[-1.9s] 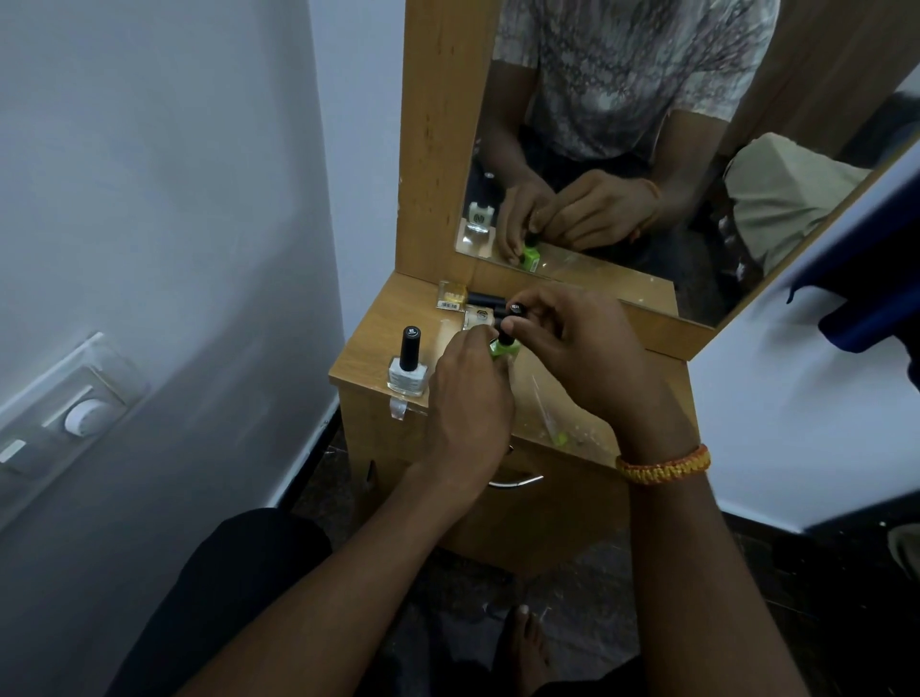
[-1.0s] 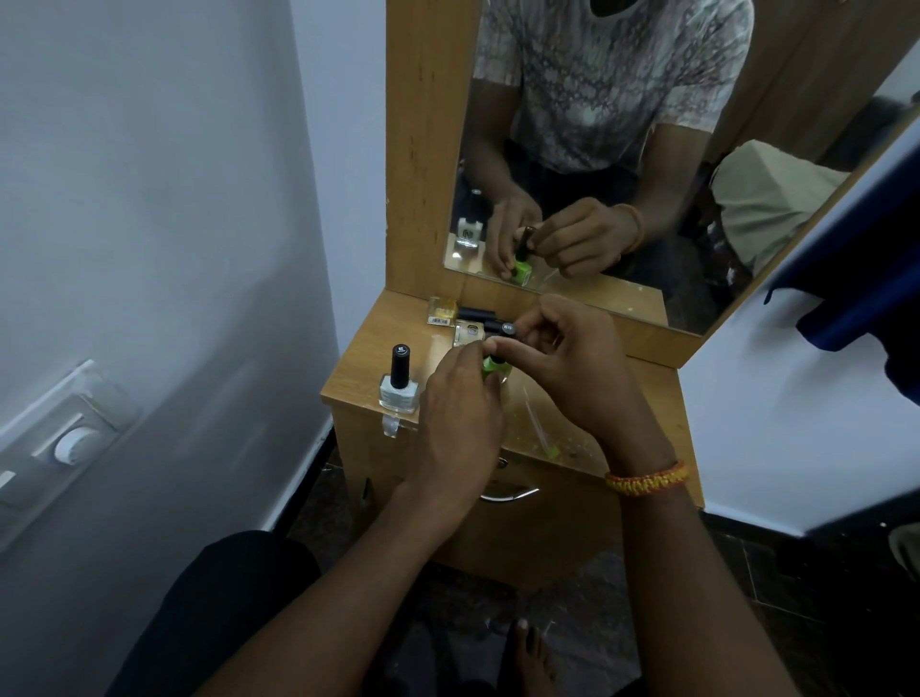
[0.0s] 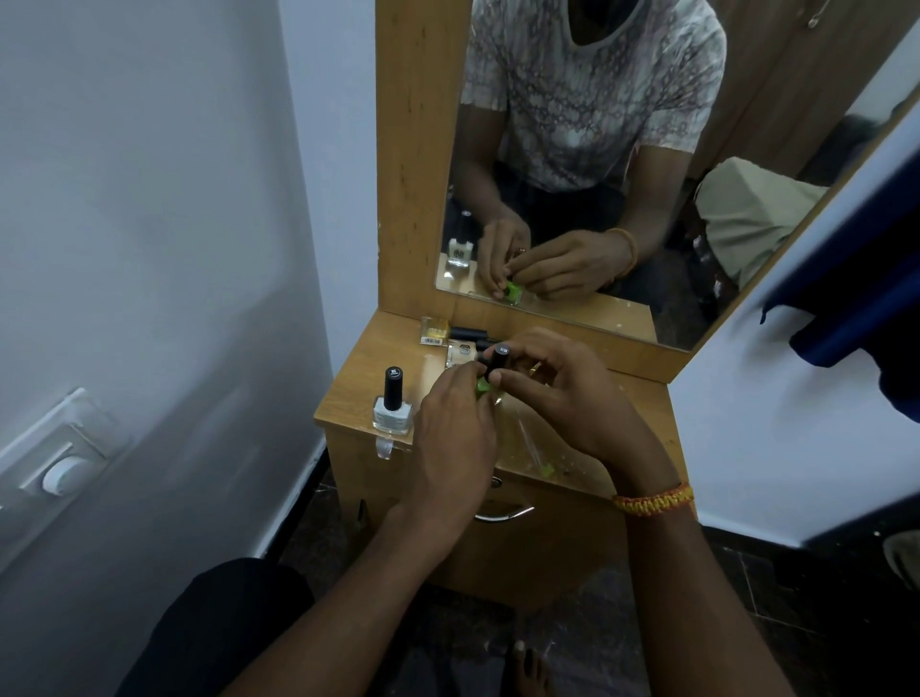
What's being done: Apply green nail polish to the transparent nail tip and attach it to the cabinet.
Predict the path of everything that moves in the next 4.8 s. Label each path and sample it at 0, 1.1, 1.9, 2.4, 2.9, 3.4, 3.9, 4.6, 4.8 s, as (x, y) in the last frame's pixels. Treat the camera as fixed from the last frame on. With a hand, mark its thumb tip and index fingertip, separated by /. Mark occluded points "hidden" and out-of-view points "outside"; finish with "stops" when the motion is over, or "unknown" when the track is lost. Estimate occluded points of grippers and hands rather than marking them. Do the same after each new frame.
green nail polish bottle: (490, 375) (579, 417) (511, 442) (499, 426) (473, 423) (465, 418) (444, 419) (433, 416) (431, 419)
green-painted transparent nail tip: (535, 451) (521, 466) (486, 482) (488, 473) (475, 471) (463, 478) (436, 480) (411, 467) (416, 459)
left hand: (486, 388)/(489, 360) (524, 437)/(529, 439) (464, 436)/(488, 417) (445, 440)/(484, 401) (335, 332)/(367, 321) (414, 535)/(435, 522) (474, 528)/(474, 480) (402, 487)/(428, 464) (389, 482)/(424, 464)
right hand: (494, 376)/(484, 356) (590, 400)/(589, 392) (507, 436)/(508, 421) (486, 448)/(491, 417) (460, 444)/(468, 409) (446, 443)/(467, 414) (422, 434)/(445, 406) (427, 432)/(435, 420) (435, 433)/(432, 414)

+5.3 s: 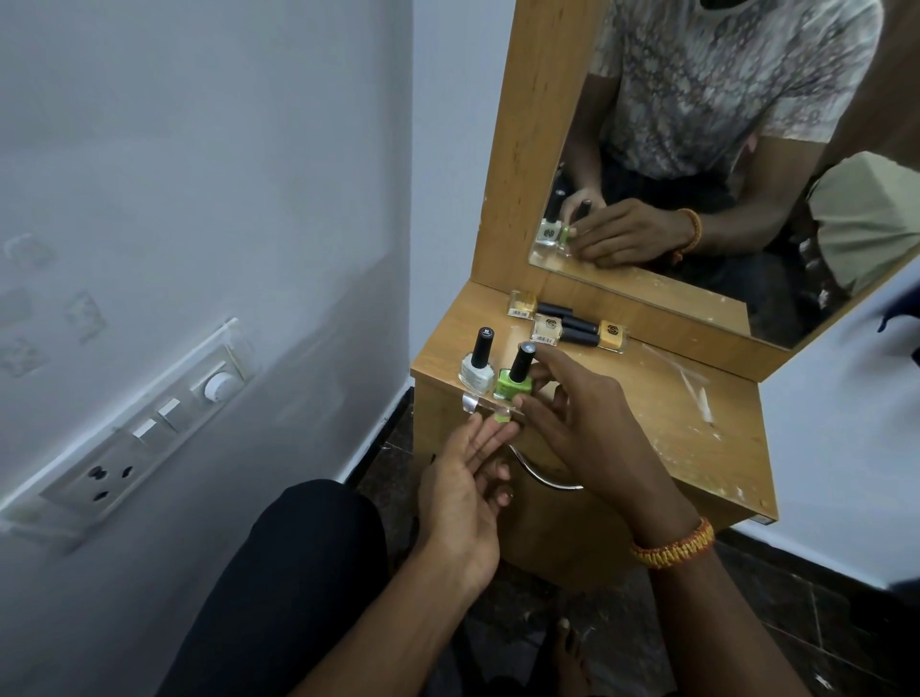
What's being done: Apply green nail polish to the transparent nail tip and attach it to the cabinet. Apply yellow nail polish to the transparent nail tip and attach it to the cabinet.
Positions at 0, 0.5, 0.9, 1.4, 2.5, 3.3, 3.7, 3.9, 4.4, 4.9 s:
left hand: (484, 420)/(508, 417) (469, 411)/(503, 414) (472, 406)/(510, 416) (512, 414)/(514, 420) (497, 418)/(497, 422) (502, 390)/(465, 339) (502, 392)/(465, 343) (504, 393)/(465, 340) (474, 320)/(448, 261) (682, 417)/(697, 384)
right hand: (519, 401)/(519, 346) (516, 402)/(520, 355) (515, 408)/(520, 364) (518, 413)/(524, 370) (522, 410)/(526, 368) (529, 412)/(535, 360) (533, 409)/(534, 368) (530, 411)/(533, 370) (649, 376)/(652, 333) (699, 362)/(692, 352)

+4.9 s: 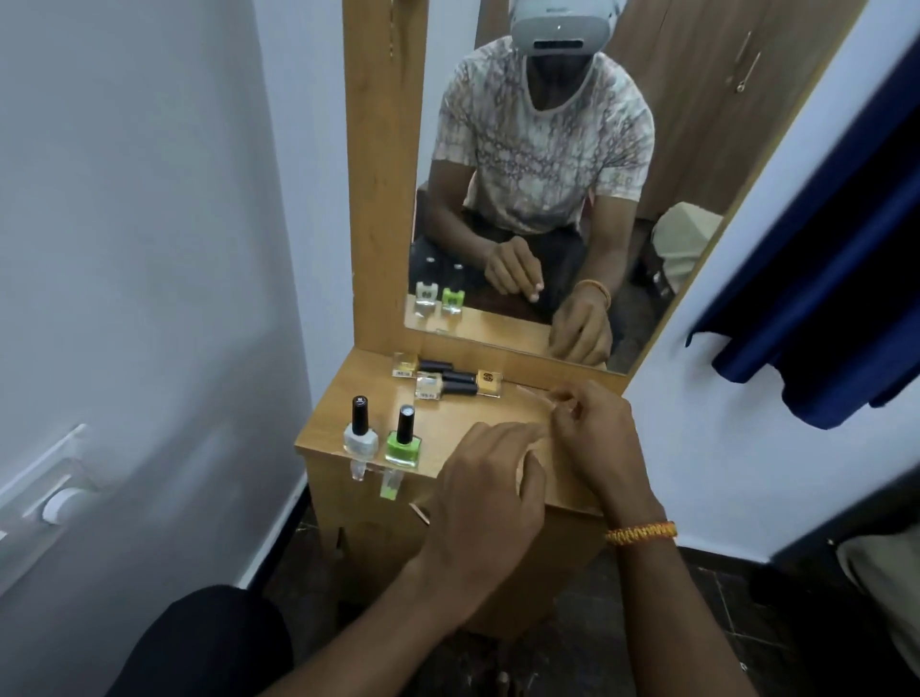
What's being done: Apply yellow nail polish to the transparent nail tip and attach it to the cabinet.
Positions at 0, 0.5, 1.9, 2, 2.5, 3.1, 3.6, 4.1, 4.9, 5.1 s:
yellow nail polish bottle: (489, 384) (483, 383) (508, 395) stops
transparent nail tip: hidden hidden (569, 418) (570, 419) (589, 392) (574, 399) (575, 418) (521, 439) (516, 465) (518, 457)
left hand: (536, 452)/(544, 421) (516, 453)/(516, 421) (511, 458)/(518, 432) (512, 459)/(520, 432) (517, 457)/(522, 434) (521, 461)/(525, 443) (524, 459)/(527, 442) (481, 478)/(497, 456) (499, 476)/(515, 455) (519, 473)/(517, 458)
right hand: (558, 398)/(552, 389) (487, 389)/(489, 366) (576, 427)/(585, 425) (576, 428)/(581, 421) (606, 410)/(592, 404) (596, 400)/(587, 398) (602, 392)/(598, 385) (529, 453)/(531, 429) (558, 409)/(557, 402) (548, 392)/(546, 385)

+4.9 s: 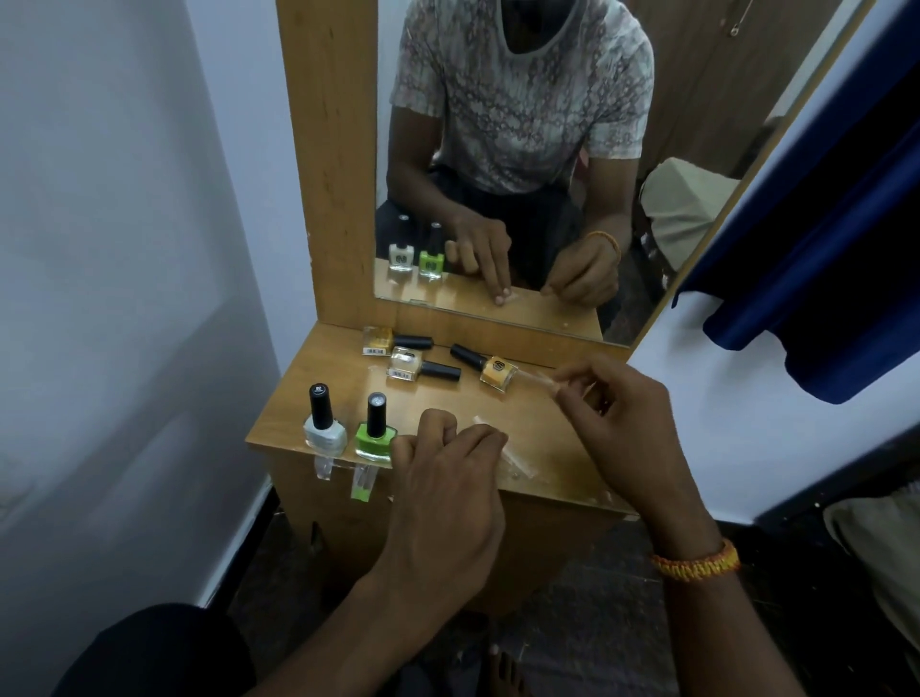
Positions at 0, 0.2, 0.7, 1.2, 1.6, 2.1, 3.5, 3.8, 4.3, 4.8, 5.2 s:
yellow nail polish bottle: (497, 374) (497, 374) (493, 371) (556, 379) (536, 410) (531, 413) (528, 409) (516, 404) (528, 438) (556, 434) (537, 417)
black cap with yellow brush: (467, 356) (467, 356) (464, 356) (587, 347) (574, 386) (563, 390) (558, 401) (552, 405) (555, 421) (577, 418) (567, 411)
transparent nail tip: (509, 454) (511, 445) (475, 418) hidden hidden hidden (534, 463) hidden hidden hidden hidden
left hand: (489, 470)/(507, 442) (513, 466)/(509, 444) (513, 460)/(507, 434) (530, 423)/(522, 374) (533, 427)/(529, 380) (540, 436)/(525, 380) (537, 414)/(542, 393) (527, 404)/(538, 428) (518, 403)/(546, 448) (563, 447)/(562, 402) (554, 427)/(547, 387)
right hand: (556, 388)/(555, 380) (545, 368)/(542, 360) (479, 376)/(484, 353) (567, 375)/(562, 358) (568, 369)/(562, 401) (560, 361)/(572, 410) (565, 342)/(556, 411) (559, 344)/(558, 414) (555, 351)/(558, 427) (564, 367)/(561, 431) (576, 356)/(561, 422)

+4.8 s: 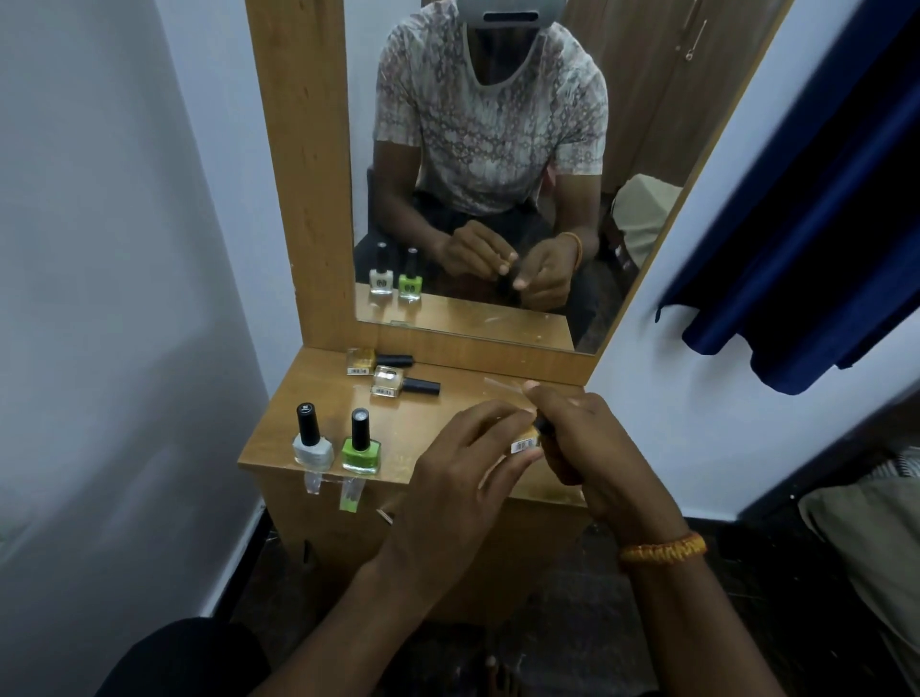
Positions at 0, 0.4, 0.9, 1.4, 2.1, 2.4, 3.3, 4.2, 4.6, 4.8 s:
yellow nail polish bottle: (525, 438) (506, 424) (512, 447) (521, 430) (509, 445) (526, 433) (523, 425) (518, 425) (503, 425) (498, 423)
left hand: (530, 449)/(527, 408) (519, 431)/(512, 396) (500, 418)/(523, 456) (527, 448)/(520, 402) (499, 416)/(520, 448) (529, 456)/(519, 409) (523, 442)/(519, 410) (499, 421)/(522, 434) (483, 417)/(509, 425) (480, 417)/(507, 433)
right hand: (531, 377)/(532, 436) (540, 367)/(530, 428) (539, 372)/(546, 440) (545, 366)/(540, 430) (534, 371)/(543, 440) (559, 363)/(564, 433) (565, 361)/(567, 427) (559, 359)/(563, 432) (531, 385)/(545, 442) (530, 382)/(538, 446)

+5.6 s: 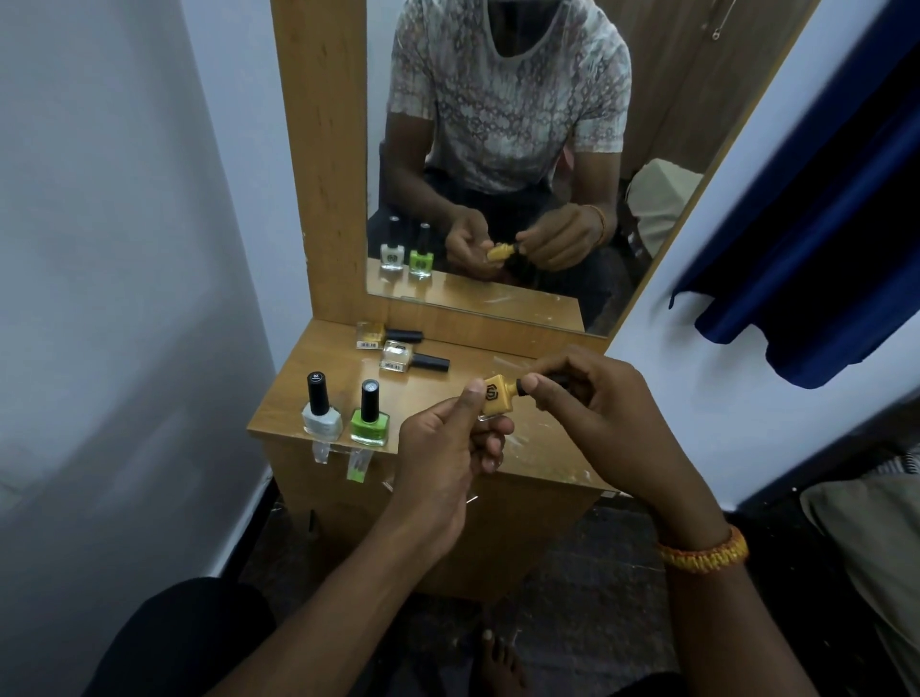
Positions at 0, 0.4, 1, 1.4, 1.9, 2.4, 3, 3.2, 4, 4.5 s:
yellow nail polish bottle: (494, 395) (491, 390) (502, 378) (530, 356) (521, 379) (514, 383) stops
black cap with yellow brush: (535, 385) (568, 361) (600, 350) (639, 344) (648, 350) (612, 380) (566, 420) (550, 433) stops
transparent nail tip: hidden hidden (512, 438) (512, 438) (512, 438) (507, 436) (498, 455) stops
left hand: (476, 387)/(498, 397) (473, 384)/(493, 392) (496, 388)/(495, 367) (531, 371)/(523, 349) (524, 386)/(507, 365) (505, 406)/(503, 398) (506, 427)/(494, 419) stops
right hand: (528, 378)/(521, 381) (559, 365)/(552, 354) (599, 342)/(587, 346) (641, 335)/(634, 345) (646, 341)/(639, 351) (613, 381)/(600, 380) (563, 423)/(555, 420) (546, 441)/(537, 431) (536, 443)/(529, 438) (535, 446)/(532, 442)

